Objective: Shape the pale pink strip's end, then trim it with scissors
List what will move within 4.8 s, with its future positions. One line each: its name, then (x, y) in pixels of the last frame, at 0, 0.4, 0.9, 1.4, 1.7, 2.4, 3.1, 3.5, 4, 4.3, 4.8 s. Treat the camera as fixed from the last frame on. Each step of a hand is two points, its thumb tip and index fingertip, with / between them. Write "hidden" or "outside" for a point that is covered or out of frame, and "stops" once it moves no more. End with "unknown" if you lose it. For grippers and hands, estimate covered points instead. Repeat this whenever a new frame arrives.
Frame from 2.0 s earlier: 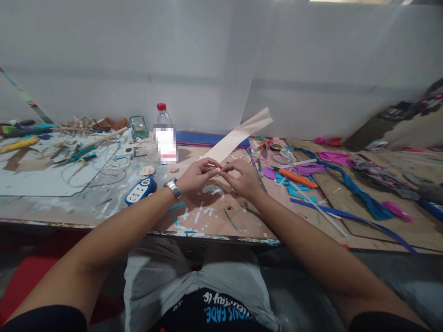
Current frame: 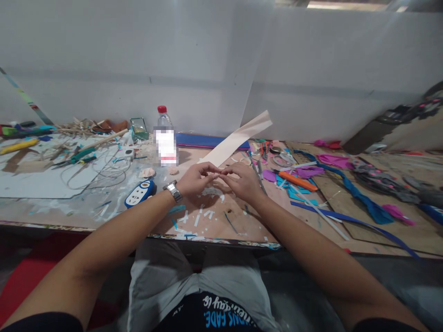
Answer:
left hand: (220, 175)/(220, 172) (220, 175)/(219, 171) (220, 175)/(218, 172) (220, 175)/(223, 160) (220, 174)/(222, 162) (219, 171)/(219, 172) (222, 175)/(219, 180) (216, 166)/(211, 176) (215, 165)/(213, 171) (217, 170)/(214, 174) (216, 168)/(214, 173)

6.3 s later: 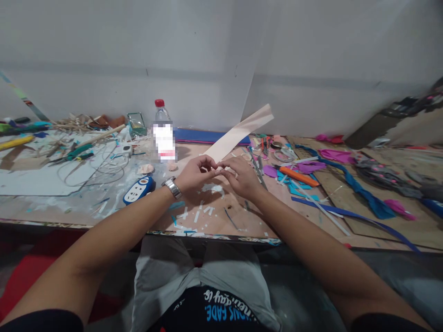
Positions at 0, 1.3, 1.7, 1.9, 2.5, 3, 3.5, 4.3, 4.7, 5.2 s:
left hand: (223, 171)/(216, 169) (222, 171)/(218, 169) (220, 168)/(218, 166) (220, 169)/(218, 166) (221, 171)/(221, 167) (220, 169)/(224, 154) (220, 172)/(225, 167) (217, 164)/(219, 164) (218, 166)/(220, 166) (219, 168)/(222, 166)
right hand: (220, 171)/(217, 168) (219, 170)/(222, 169) stops

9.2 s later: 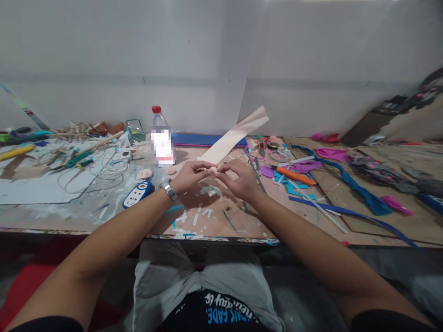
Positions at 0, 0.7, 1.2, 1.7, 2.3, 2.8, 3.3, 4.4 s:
left hand: (215, 170)/(217, 169) (216, 174)/(219, 171) (216, 173)/(218, 173) (218, 175)/(218, 169) (217, 175)/(215, 174) (217, 175)/(215, 173) (217, 175)/(217, 173) (208, 165)/(205, 161)

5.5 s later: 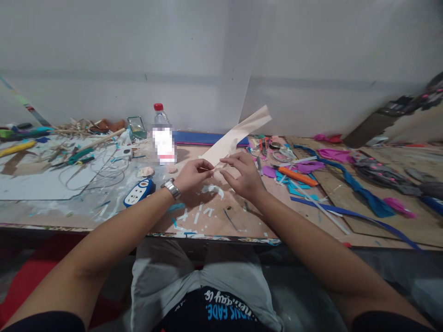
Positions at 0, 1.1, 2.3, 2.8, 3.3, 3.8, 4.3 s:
narrow pale pink paper strip: (217, 166) (217, 176) (216, 175) (215, 173) (216, 171) (217, 169) (218, 166)
left hand: (215, 172)/(213, 170) (216, 177)/(217, 171) (216, 180)/(222, 166) (218, 177)/(217, 163) (217, 172)/(217, 162) (219, 171)/(215, 169) (214, 164)/(209, 171)
right hand: (222, 170)/(219, 162) (218, 175)/(219, 177) (215, 177)/(215, 174) (215, 175)/(219, 175) (216, 173)/(218, 173) (218, 173)/(218, 168) (221, 171)/(222, 165)

